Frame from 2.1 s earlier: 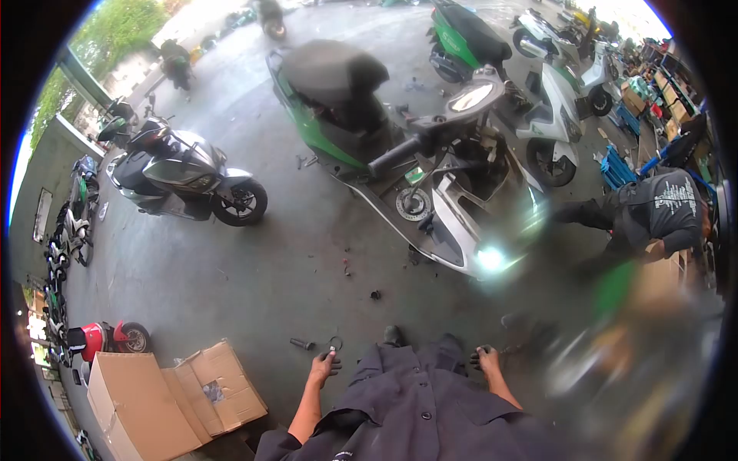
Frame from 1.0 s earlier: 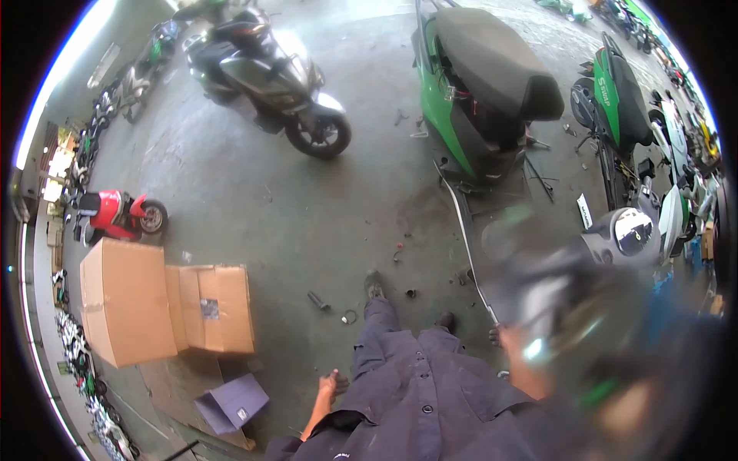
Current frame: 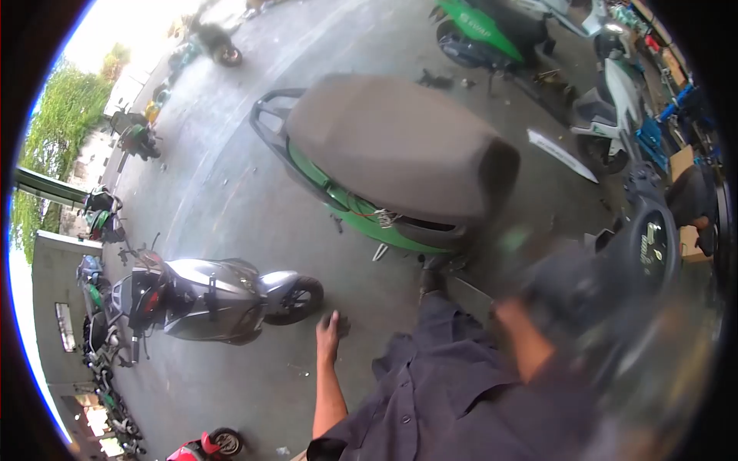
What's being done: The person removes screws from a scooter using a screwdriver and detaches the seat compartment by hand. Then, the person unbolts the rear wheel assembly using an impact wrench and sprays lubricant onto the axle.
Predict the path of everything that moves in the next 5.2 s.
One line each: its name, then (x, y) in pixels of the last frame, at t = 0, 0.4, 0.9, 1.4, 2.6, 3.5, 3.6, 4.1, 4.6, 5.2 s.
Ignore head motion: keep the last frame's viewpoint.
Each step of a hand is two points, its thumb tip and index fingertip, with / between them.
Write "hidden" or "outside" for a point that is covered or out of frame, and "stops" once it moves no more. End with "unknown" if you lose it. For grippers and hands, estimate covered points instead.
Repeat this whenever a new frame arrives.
dark gray scooter seat with white underside: (398, 148) (398, 148) (398, 148) (412, 154) (408, 151) (393, 131) (392, 125) (439, 42) (606, 183) (614, 212)
left hand: (337, 312)/(342, 314) (274, 141)/(279, 140) (294, 100)/(296, 107) (296, 116)/(306, 128) (299, 117)/(310, 124) (279, 90)/(287, 90) (271, 72)/(276, 69) outside unknown
right hand: (494, 303)/(498, 306) (501, 283)/(501, 289) (423, 327)/(421, 330) (492, 324)/(488, 332) (601, 368)/(629, 382) (598, 364)/(621, 374) (597, 365)/(621, 374) (596, 364)/(618, 374) (596, 365)/(617, 372) (603, 370)/(615, 371)

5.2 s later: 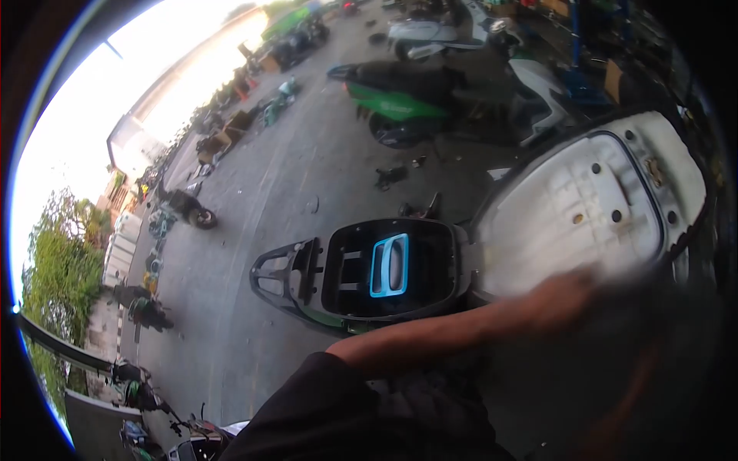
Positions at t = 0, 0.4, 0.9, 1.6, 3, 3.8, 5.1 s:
dark gray scooter seat with white underside: (588, 207) (577, 227) stops
black seat compartment tub with blue insert: (386, 267) (386, 267) (362, 276) (375, 279) (412, 283) (421, 276) hidden
left hand: (593, 302)/(605, 280) (292, 292)/(294, 290) (299, 298)/(315, 308) (309, 287)/(321, 291) (357, 327)/(368, 310) (414, 327)/(377, 313) (627, 348)/(617, 346)
right hand: (652, 332)/(663, 323) (467, 319)/(475, 309) (366, 262)/(382, 253) (378, 259)/(389, 255) (450, 274)/(467, 274) outside (589, 455)/(590, 452)

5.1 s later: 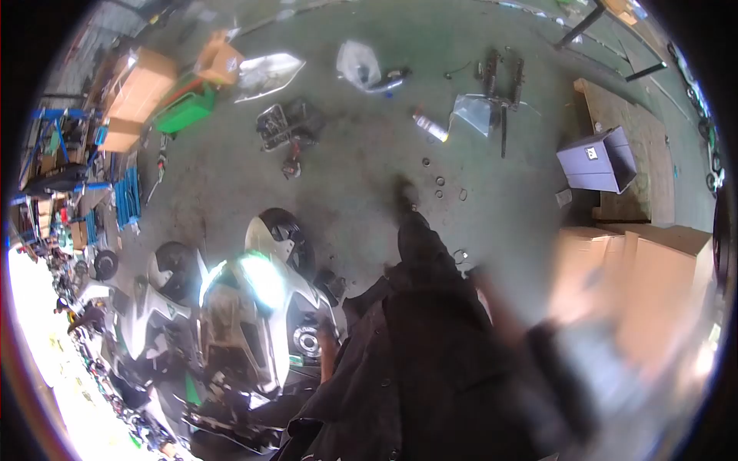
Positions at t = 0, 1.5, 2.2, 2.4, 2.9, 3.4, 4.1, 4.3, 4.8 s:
translucent white plastic bag: (359, 63) (351, 59) (369, 51) (369, 52) (370, 66) (353, 59) (351, 64) hidden hidden
left hand: (323, 317)/(326, 315) (304, 148)/(313, 160) (320, 122)/(329, 130) (334, 142)/(342, 150) (353, 123)/(365, 135) (372, 113)/(386, 121) (376, 182)/(387, 185) (376, 226)/(385, 225) (435, 241)/(438, 232)
right hand: (470, 272)/(466, 268) (348, 76)/(354, 76) (383, 50)/(387, 51) (378, 62)/(383, 63) (373, 77)/(376, 79) (358, 50)/(362, 53) (323, 61)/(329, 65) (327, 89)/(333, 86) (250, 209)/(254, 207)

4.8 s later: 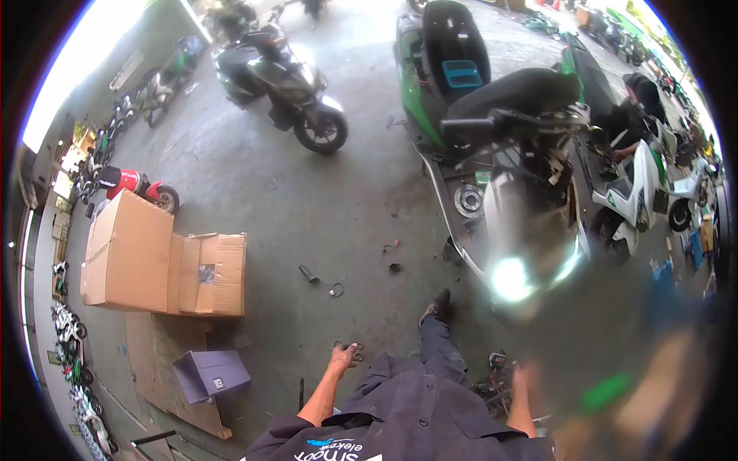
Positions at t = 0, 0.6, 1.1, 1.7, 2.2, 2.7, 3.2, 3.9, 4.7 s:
dark gray scooter seat with white underside: (513, 99) (513, 99) (513, 99) (490, 58) (452, 42) (460, 30) (467, 37) (478, 43) (493, 59)
black seat compartment tub with blue insert: (455, 58) (455, 58) (455, 58) (455, 58) (442, 53) (448, 48) (445, 49) stops
left hand: (356, 344)/(355, 347) (339, 278)/(339, 286) (311, 251)/(309, 263) (321, 136)/(318, 148) (316, 109)/(315, 118) (297, 88)/(298, 96) (306, 91)/(305, 100) stops
right hand: (517, 360)/(514, 361) (567, 92)/(571, 84) (542, 54)/(557, 63) (501, 6)/(512, 5) outside outside outside (435, 2)/(441, 3) (441, 4)/(449, 3)

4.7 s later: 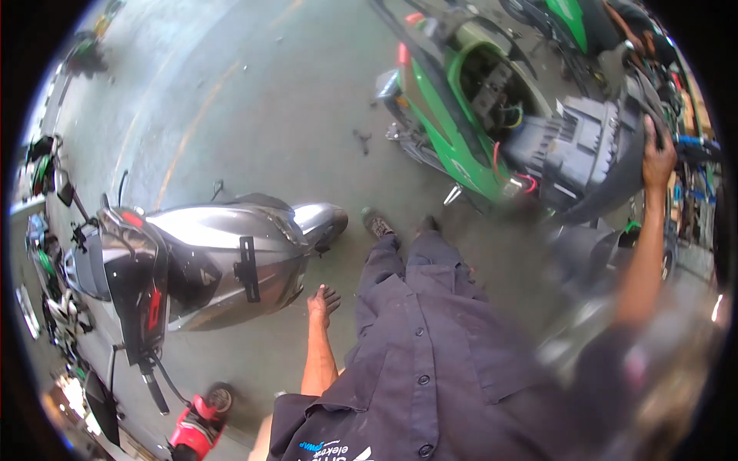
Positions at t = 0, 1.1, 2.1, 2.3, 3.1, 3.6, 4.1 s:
dark gray scooter seat with white underside: (625, 156) (533, 101) (533, 101) hidden hidden hidden hidden
black seat compartment tub with blue insert: (568, 150) (550, 197) hidden hidden hidden hidden hidden
lubricant spray can with red straw: hidden (510, 358) (510, 358) (510, 358) (538, 351) (594, 340) (633, 303)
left hand: (322, 285)/(328, 287) (481, 298)/(472, 294) (574, 334)/(570, 332) (565, 353)/(562, 351) (569, 355)/(565, 352) (595, 339)/(589, 339) (635, 299)/(629, 305)
right hand: (647, 126)/(651, 117) (481, 417)/(478, 412) (501, 383)/(500, 380) (512, 371)/(511, 370) (535, 351)/(538, 349) (593, 348)/(598, 342) (627, 325)/(626, 323)

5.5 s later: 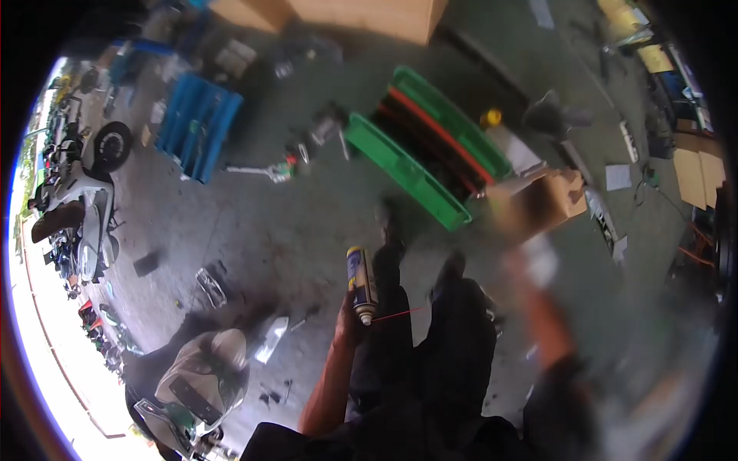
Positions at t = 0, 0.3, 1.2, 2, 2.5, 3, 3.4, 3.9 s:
lubricant spray can with red straw: (361, 284) (406, 260) (422, 265) (425, 269) (427, 270) (418, 266) (411, 262) (413, 269)
green folding toolbox with socket tray: (427, 146) (427, 146) (412, 156) (416, 157) (406, 162) stops
left hand: (349, 288)/(369, 291) (401, 272)/(412, 278) (419, 267)/(422, 282) (421, 270)/(426, 282) (423, 270)/(427, 285) (415, 269)/(422, 283) (405, 267)/(415, 279) (410, 272)/(417, 287)
right hand: (500, 251)/(502, 248) (459, 136)/(472, 119) (460, 120)/(463, 110) (463, 160)/(469, 153) (441, 188)/(447, 175) (413, 128)/(411, 122) (408, 129)/(404, 119) (407, 121)/(418, 109)

